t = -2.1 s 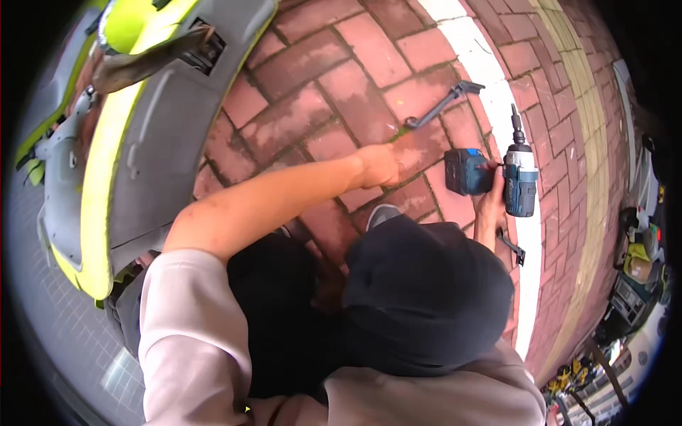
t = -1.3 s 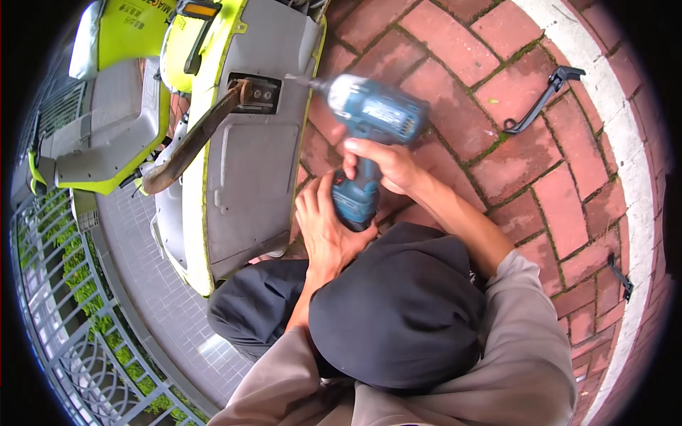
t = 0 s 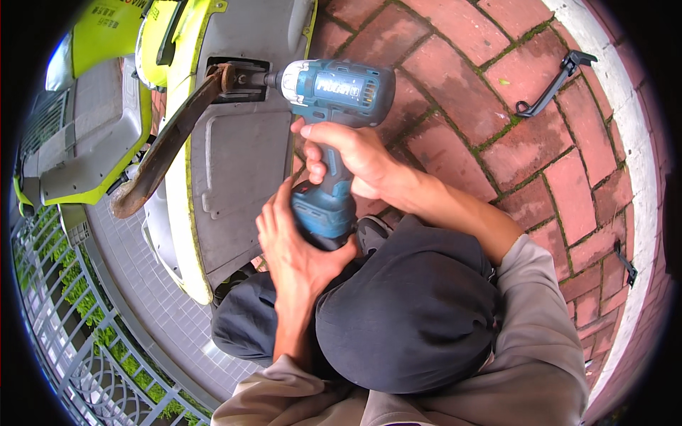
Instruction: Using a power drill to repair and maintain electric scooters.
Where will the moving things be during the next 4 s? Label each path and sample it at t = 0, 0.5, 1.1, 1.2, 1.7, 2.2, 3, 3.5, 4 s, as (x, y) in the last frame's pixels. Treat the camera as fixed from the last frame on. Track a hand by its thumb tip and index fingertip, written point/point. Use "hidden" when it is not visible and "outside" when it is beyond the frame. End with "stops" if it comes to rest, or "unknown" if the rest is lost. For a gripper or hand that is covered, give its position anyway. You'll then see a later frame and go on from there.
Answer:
blue cordless impact driver: (336, 98) (327, 98) (334, 93) (346, 103) (484, 128) (423, 101) (344, 93) (340, 104) (340, 97)
silver bolt: (242, 79) (239, 78) (242, 79) (244, 83) hidden hidden (464, 113) stops
silver bolt: (249, 80) (249, 80) (249, 80) (249, 80) (249, 80) (249, 80) (249, 80) (253, 79) (263, 81)
left hand: (346, 232)/(287, 181) (332, 243)/(278, 190) (357, 234)/(297, 191) (368, 235)/(310, 194) (438, 213)/(429, 179) (405, 205)/(370, 165) (368, 199)/(320, 162) (324, 247)/(276, 186) (338, 232)/(290, 182)
right hand: (302, 131)/(292, 131) (292, 125)/(290, 134) (309, 129)/(299, 132) (329, 134)/(312, 135) (465, 143)/(456, 138) (397, 129)/(382, 122) (323, 125)/(311, 124) (304, 126)/(292, 131) (304, 122)/(304, 131)

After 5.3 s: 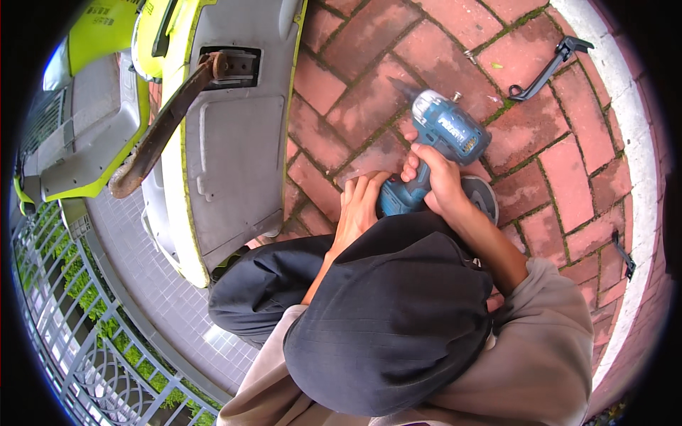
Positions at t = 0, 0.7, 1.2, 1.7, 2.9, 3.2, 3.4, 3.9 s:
blue cordless impact driver: (448, 130) (318, 76) (314, 73) (298, 70) (521, 110) (605, 162) (630, 193) (645, 192)
rusty kickstand: (165, 121) (165, 121) (165, 121) (161, 121) (332, 81) (420, 106) (425, 89) outside
silver bolt: hidden hidden hidden hidden (300, 43) (379, 73) (410, 89) (410, 89)
left hand: (400, 212)/(388, 174) (359, 171)/(313, 136) (298, 158)/(240, 137) (90, 184)/(153, 153) (400, 80)/(378, 94) (466, 143)/(456, 141) (479, 133)/(472, 127) (540, 81)/(532, 54)
right hand: (415, 145)/(407, 136) (301, 112)/(290, 108) (302, 107)/(293, 100) (287, 106)/(291, 112) (492, 140)/(489, 125) (596, 165)/(597, 148) (619, 187)/(619, 170) (646, 167)/(640, 163)

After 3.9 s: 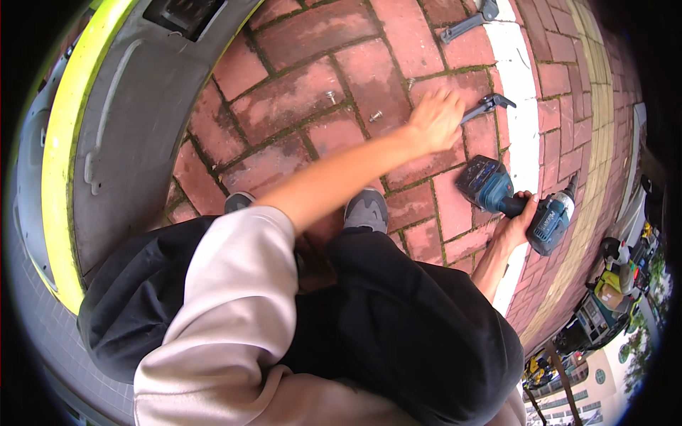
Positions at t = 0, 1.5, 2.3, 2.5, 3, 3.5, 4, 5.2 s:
blue cordless impact driver: (548, 222) (537, 229) (537, 229) (537, 229) (537, 229) (538, 228) (520, 227) (420, 104)
black kickstand: (474, 111) (315, 20) (313, 49) (314, 49) (299, 54) (302, 58) (282, 54) (341, 136)
silver bolt: (330, 97) (357, 100) (389, 78) (386, 77) hidden hidden hidden (262, 5)
left hand: (458, 121)/(461, 100) (352, 1)/outside outside/(295, 55) outside/(303, 57) (312, 27)/(331, 31) (337, 34)/(321, 65) (280, 10)/(274, 76) (454, 138)/(402, 129)
right hand: (535, 199)/(530, 195) (356, 106)/(357, 91) (396, 88)/(404, 81) (388, 90)/(395, 78) (459, 191)/(466, 180) (518, 202)/(532, 194) (467, 192)/(468, 166) (334, 119)/(322, 99)

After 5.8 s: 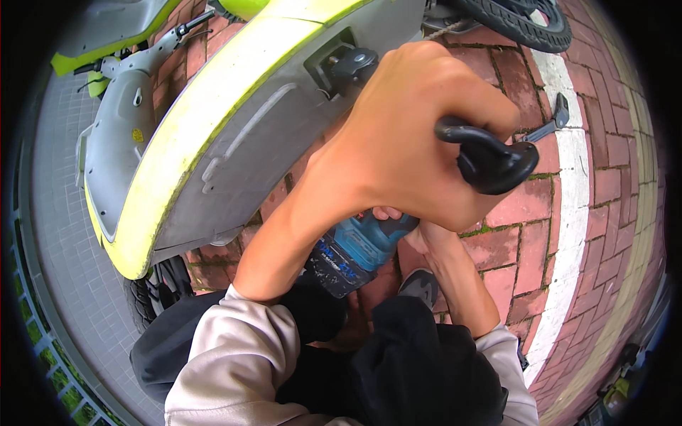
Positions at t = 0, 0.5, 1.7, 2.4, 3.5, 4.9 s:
blue cordless impact driver: (364, 236) (348, 235) (358, 228) (542, 278) (528, 273) (398, 147)
black kickstand: (442, 122) (417, 91) (438, 103) (342, 62) stops
silver bolt: (489, 188) (489, 188) (489, 188) (489, 188) (481, 167) (332, 69)
left hand: (479, 164)/(457, 150) (476, 144)/(439, 130) (446, 101)/(400, 96) (469, 192)/(462, 183) (471, 156)/(476, 152) (324, 72)/(338, 70)
right hand: (411, 174)/(389, 177) (425, 183)/(405, 184) (402, 174)/(387, 179) (499, 272)/(497, 251) (477, 277)/(473, 253) (393, 179)/(382, 162)

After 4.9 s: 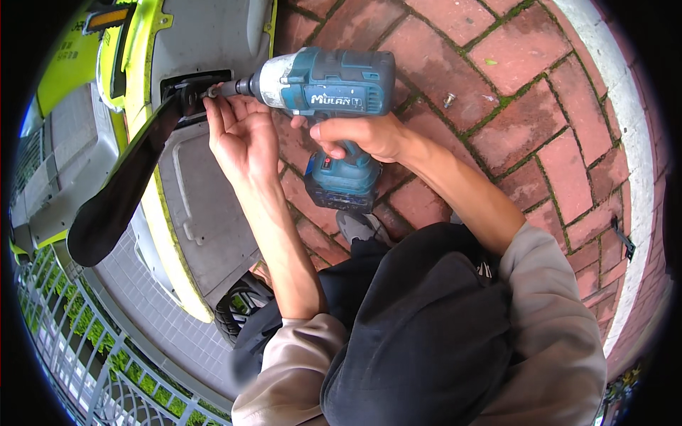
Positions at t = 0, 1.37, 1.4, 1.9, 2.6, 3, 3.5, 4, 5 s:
blue cordless impact driver: (330, 87) (313, 85) (313, 83) (310, 79) (378, 111) (559, 166) (533, 147) (491, 143) (357, 97)
silver bolt: (449, 100) (449, 100) (449, 100) (449, 100) (449, 100) (449, 100) (395, 67) (335, 81) (233, 91)
left hand: (205, 102)/(213, 90) (372, 169)/(334, 155) (371, 169)/(334, 155) (368, 167)/(334, 152) (339, 140)/(333, 108) (450, 113)/(441, 107) (386, 75)/(383, 67) (319, 84)/(324, 67) (222, 100)/(233, 84)
right hand: (316, 133)/(299, 125) (309, 131)/(298, 122) (309, 130)/(297, 121) (306, 125)/(297, 118) (363, 148)/(355, 138) (523, 177)/(510, 152) (497, 168)/(481, 144) (455, 176)/(438, 156) (339, 138)/(321, 131)

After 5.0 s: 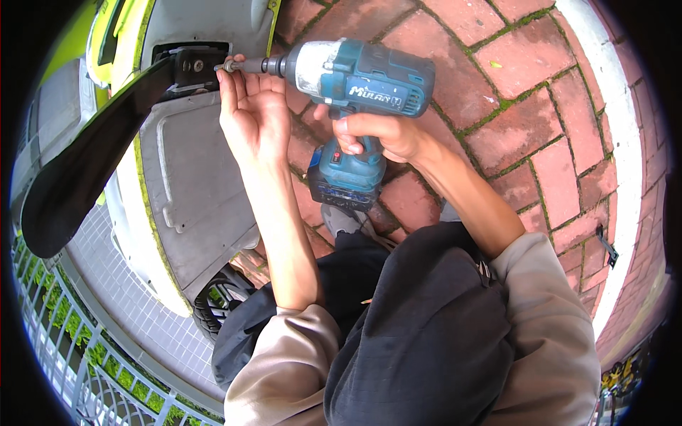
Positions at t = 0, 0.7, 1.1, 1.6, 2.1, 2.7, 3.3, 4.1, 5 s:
blue cordless impact driver: (362, 83) (336, 68) (333, 69) (326, 67) (318, 65) (336, 70) (313, 66) (315, 68) (304, 80)
silver bolt: (227, 66) (211, 67) (217, 63) (217, 62) (215, 64) (205, 65) stops
left hand: (214, 76)/(228, 59) (210, 80)/(228, 60) (364, 148)/(338, 138) (366, 147)/(330, 140) (359, 140)/(327, 136) (367, 146)/(339, 139) (355, 146)/(320, 140) (354, 153)/(320, 144) (326, 189)/(290, 186)
right hand: (340, 123)/(319, 116) (316, 112)/(302, 105) (319, 112)/(311, 107) (315, 109)/(309, 105) (308, 108)/(307, 105) (318, 108)/(309, 100) (299, 109)/(287, 102) (301, 116)/(288, 108) (272, 129)/(266, 136)

